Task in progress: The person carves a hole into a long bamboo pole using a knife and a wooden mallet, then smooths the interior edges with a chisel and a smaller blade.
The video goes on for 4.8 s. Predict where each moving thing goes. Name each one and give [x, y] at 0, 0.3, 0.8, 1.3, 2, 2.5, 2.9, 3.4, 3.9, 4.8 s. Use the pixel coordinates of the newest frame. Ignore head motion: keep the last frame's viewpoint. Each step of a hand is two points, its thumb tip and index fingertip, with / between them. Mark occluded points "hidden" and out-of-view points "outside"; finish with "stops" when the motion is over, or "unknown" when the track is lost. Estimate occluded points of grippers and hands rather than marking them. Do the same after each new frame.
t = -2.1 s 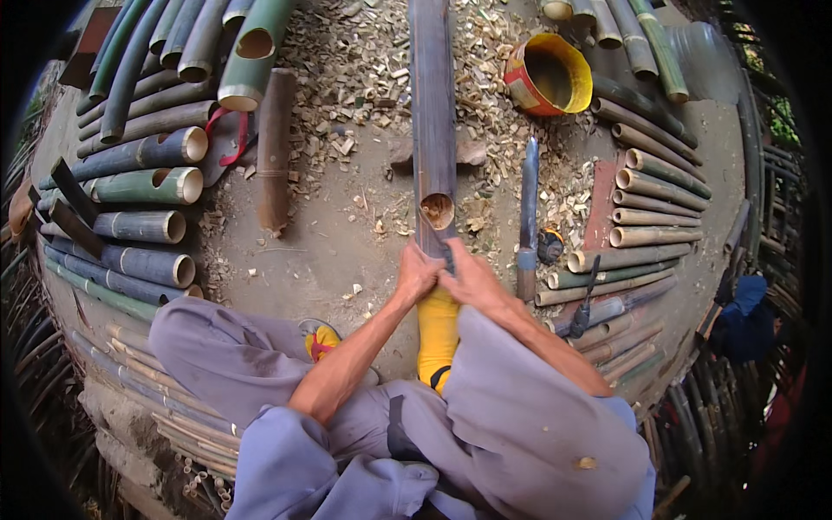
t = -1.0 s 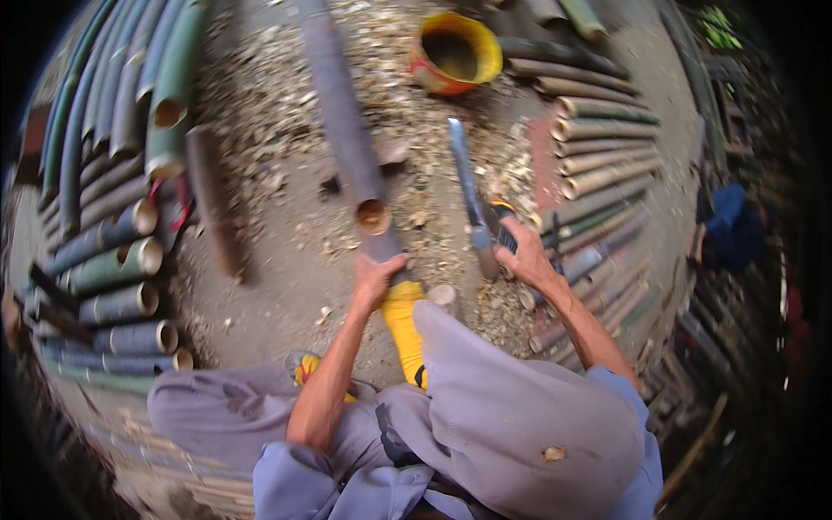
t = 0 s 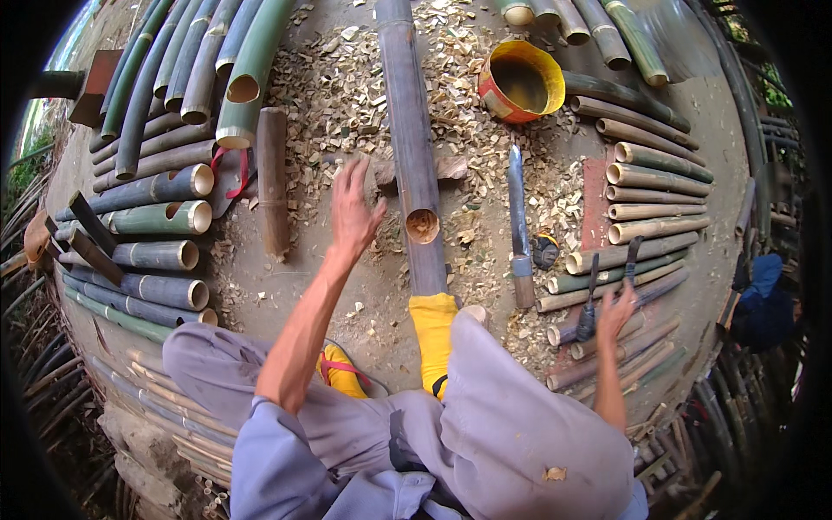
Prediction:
long gray bamboo pole: [411, 140] [411, 140] [421, 209] [420, 213] [417, 182] [412, 188] [412, 174] [412, 168] [414, 168] [409, 187]
left hand: [381, 194]/[366, 160] [377, 183]/[384, 155] [382, 164]/[384, 157] [379, 175]/[388, 157] [380, 172]/[391, 155] [371, 178]/[380, 167] [369, 176]/[380, 162] [373, 177]/[387, 164] stops
right hand: [611, 290]/[626, 281] [471, 372]/[481, 354] [433, 365]/[453, 345] [424, 379]/[449, 357] [410, 293]/[449, 263] [406, 409]/[441, 384] [397, 346]/[435, 312] [399, 382]/[439, 355] [404, 376]/[436, 352] [414, 398]/[436, 381]

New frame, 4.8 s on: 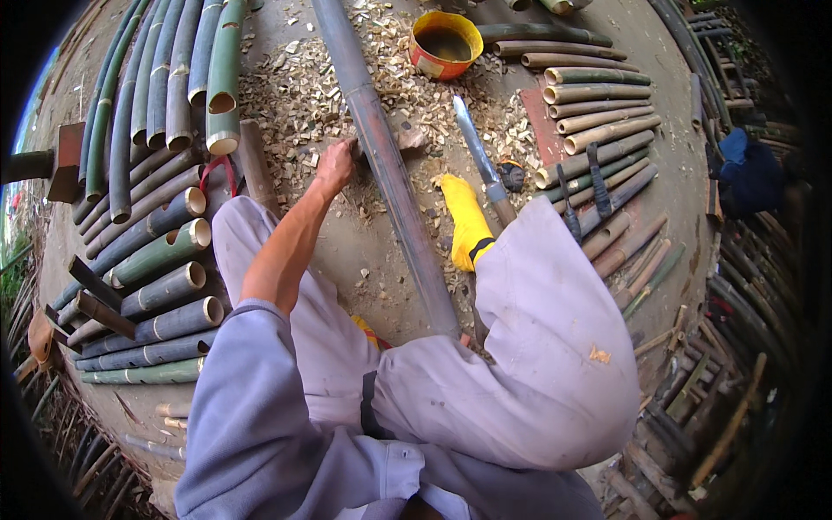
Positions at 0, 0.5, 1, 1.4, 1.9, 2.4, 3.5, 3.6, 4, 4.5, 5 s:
long gray bamboo pole: [380, 146] [370, 101] stops
large machete knife: [484, 161] [484, 161] [484, 161] [484, 161] [484, 161] [484, 161] [489, 171] [491, 172] [498, 183] [491, 171] [464, 162]
short tan bamboo tube with hole: [606, 235] [606, 235] [606, 235] [606, 235] [606, 235] [604, 231] [379, 180] [381, 183] [403, 194] [395, 193] [393, 180]
reddish support stone: [404, 143] [407, 138] [402, 142] [399, 138] [387, 134] [408, 141] stops
left hand: [346, 160]/[355, 144] [350, 161]/[360, 145] [345, 161]/[354, 140] [343, 168]/[344, 143] [328, 167]/[329, 146] [345, 169]/[334, 140] [407, 172]/[357, 141] [409, 174]/[358, 144] [426, 201]/[370, 171] [418, 199]/[360, 170] [424, 202]/[363, 169]
right hand: [443, 348]/[458, 327] [448, 349]/[459, 334] [465, 353]/[470, 346] [475, 342]/[476, 339] [569, 257]/[581, 260] [596, 247]/[609, 244] [486, 203]/[501, 174] [486, 206]/[501, 177] [492, 223]/[512, 186] [494, 205]/[499, 179] [499, 167]/[501, 158]

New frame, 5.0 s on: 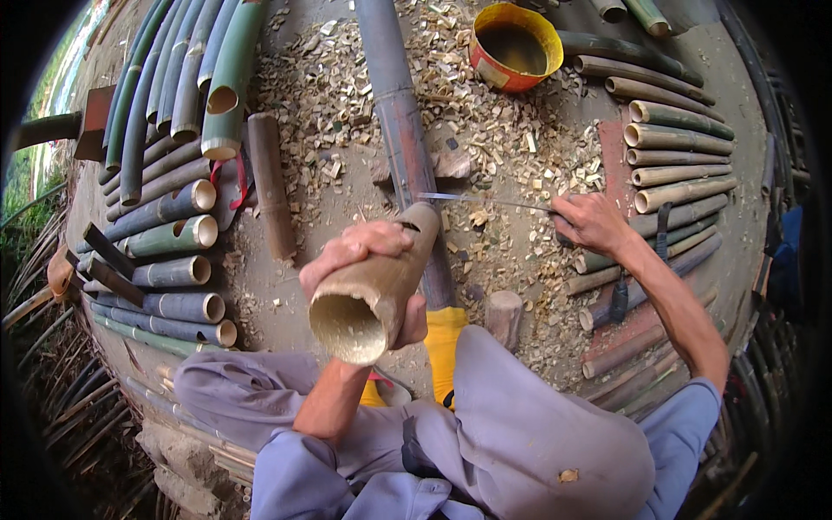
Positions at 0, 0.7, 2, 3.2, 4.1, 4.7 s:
large machete knife: [514, 204] [503, 236] [398, 182] [447, 180] stops
short tan bamboo tube with hole: [381, 279] [388, 273] [297, 134] [502, 190] [622, 342] [624, 341]
short brown bamboo tube: [272, 186] [272, 186] [272, 186] [432, 225] [637, 312] [613, 354]
left hand: [429, 300]/[346, 248] [436, 275]/[363, 216] [431, 244]/[419, 225] [445, 279]/[425, 244] [569, 346]/[586, 329] [447, 257]/[419, 238]
right hand: [554, 220]/[559, 210] [542, 243]/[548, 233] [426, 291]/[428, 248] [479, 246]/[480, 206] [544, 342]/[570, 322] [587, 349]/[612, 354]

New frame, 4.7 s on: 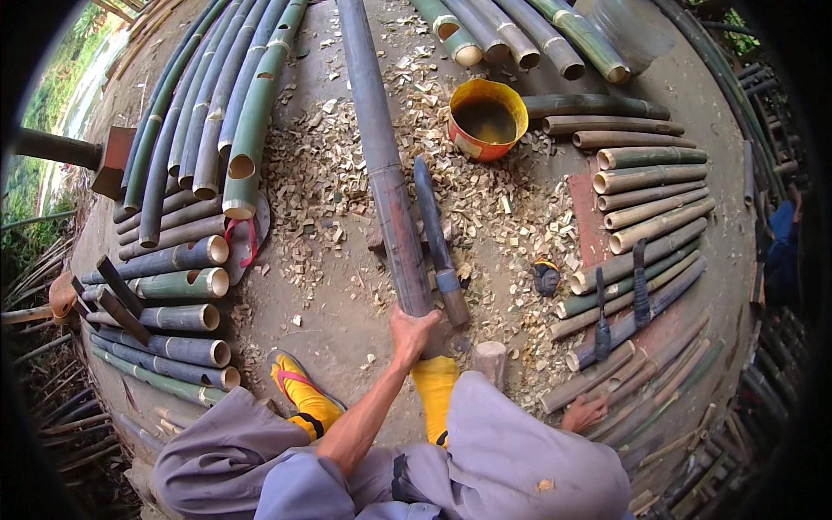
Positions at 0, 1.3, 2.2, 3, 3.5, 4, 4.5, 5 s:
long gray bamboo pole: [386, 175] [388, 182] [392, 177] [381, 215] stops
large machete knife: [438, 244] [438, 244] [446, 240] [396, 226] [357, 259] [351, 264] stops
wooden log mallet: [489, 363] [489, 363] [489, 363] [489, 363] [489, 363] [498, 367] [501, 270] [426, 178]
short tan bamboo tube with hole: [618, 380] [520, 221] [499, 221] stops
left hand: [439, 313]/[414, 298] [439, 311]/[412, 296] [446, 312]/[425, 300] [432, 310]/[417, 284] [328, 283]/[319, 280] [321, 274]/[307, 274] stops
right hand: [582, 394]/[609, 395] [510, 275]/[540, 256] [452, 308]/[469, 284] [475, 360]/[508, 321] [497, 404]/[527, 369] [501, 406]/[529, 366] [504, 329]/[552, 257] [443, 239]/[463, 136]

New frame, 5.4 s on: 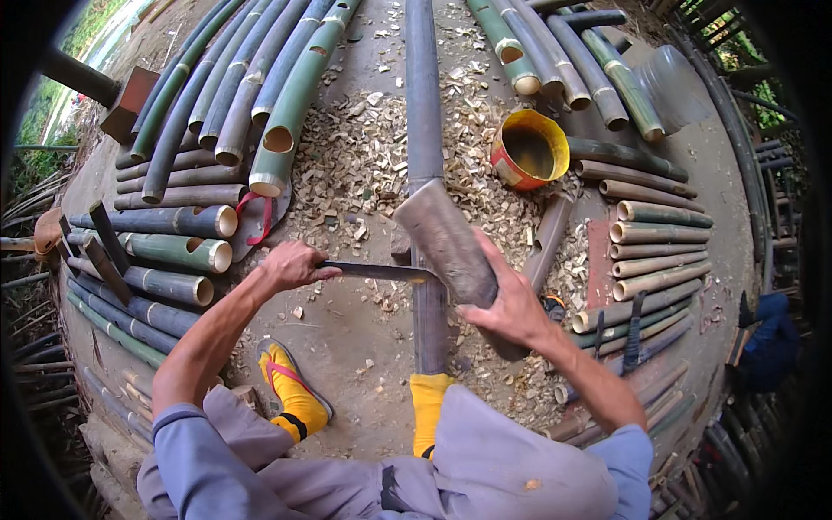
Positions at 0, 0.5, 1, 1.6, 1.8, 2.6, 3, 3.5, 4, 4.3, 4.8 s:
large machete knife: [364, 270] [362, 272] [364, 285] [369, 320] [367, 320] [367, 310] [368, 308] [368, 301] [370, 327] [354, 278] [363, 270]
wooden log mallet: [458, 263] [472, 296] [509, 313] [484, 338] [483, 337] [438, 433] [436, 445] [458, 325] [499, 377] [501, 378] [504, 360]
left hand: [338, 274]/[317, 268] [328, 290]/[315, 275] [310, 292]/[308, 279] [312, 320]/[312, 309] [311, 318]/[312, 307] [308, 307]/[312, 297] [311, 303]/[315, 295] [314, 294]/[317, 285] [312, 340]/[312, 317] [309, 295]/[303, 278] [307, 280]/[302, 269]
right hand: [465, 307]/[484, 225] [465, 336]/[494, 266] [488, 351]/[531, 300] [478, 379]/[511, 332] [477, 379]/[511, 331] [469, 401]/[436, 412] [466, 383]/[430, 383] [482, 349]/[454, 312] [495, 414]/[521, 373] [499, 416]/[526, 370] [501, 402]/[529, 347]

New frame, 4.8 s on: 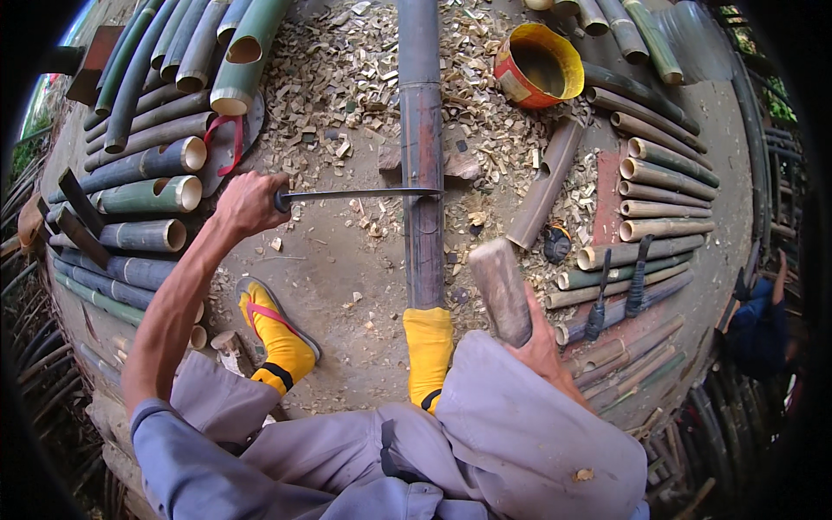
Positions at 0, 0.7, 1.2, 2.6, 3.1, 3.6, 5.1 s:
large machete knife: [341, 194] [339, 194] [344, 196] [347, 245] [344, 243] [344, 237] [348, 201]
wooden log mallet: [503, 294] [530, 117] [444, 159] [520, 257] [500, 248] [439, 291] [541, 221]
left hand: [278, 210]/[272, 199] [280, 210]/[281, 198] [281, 212]/[282, 201] [285, 247]/[285, 235] [280, 244]/[280, 232] [279, 237]/[280, 223] [295, 224]/[289, 210]
right hand: [498, 341]/[528, 279] [483, 195]/[542, 103] [470, 225]/[480, 137] [512, 285]/[543, 221] [505, 296]/[525, 230] [479, 303]/[439, 307] [535, 258]/[575, 187]

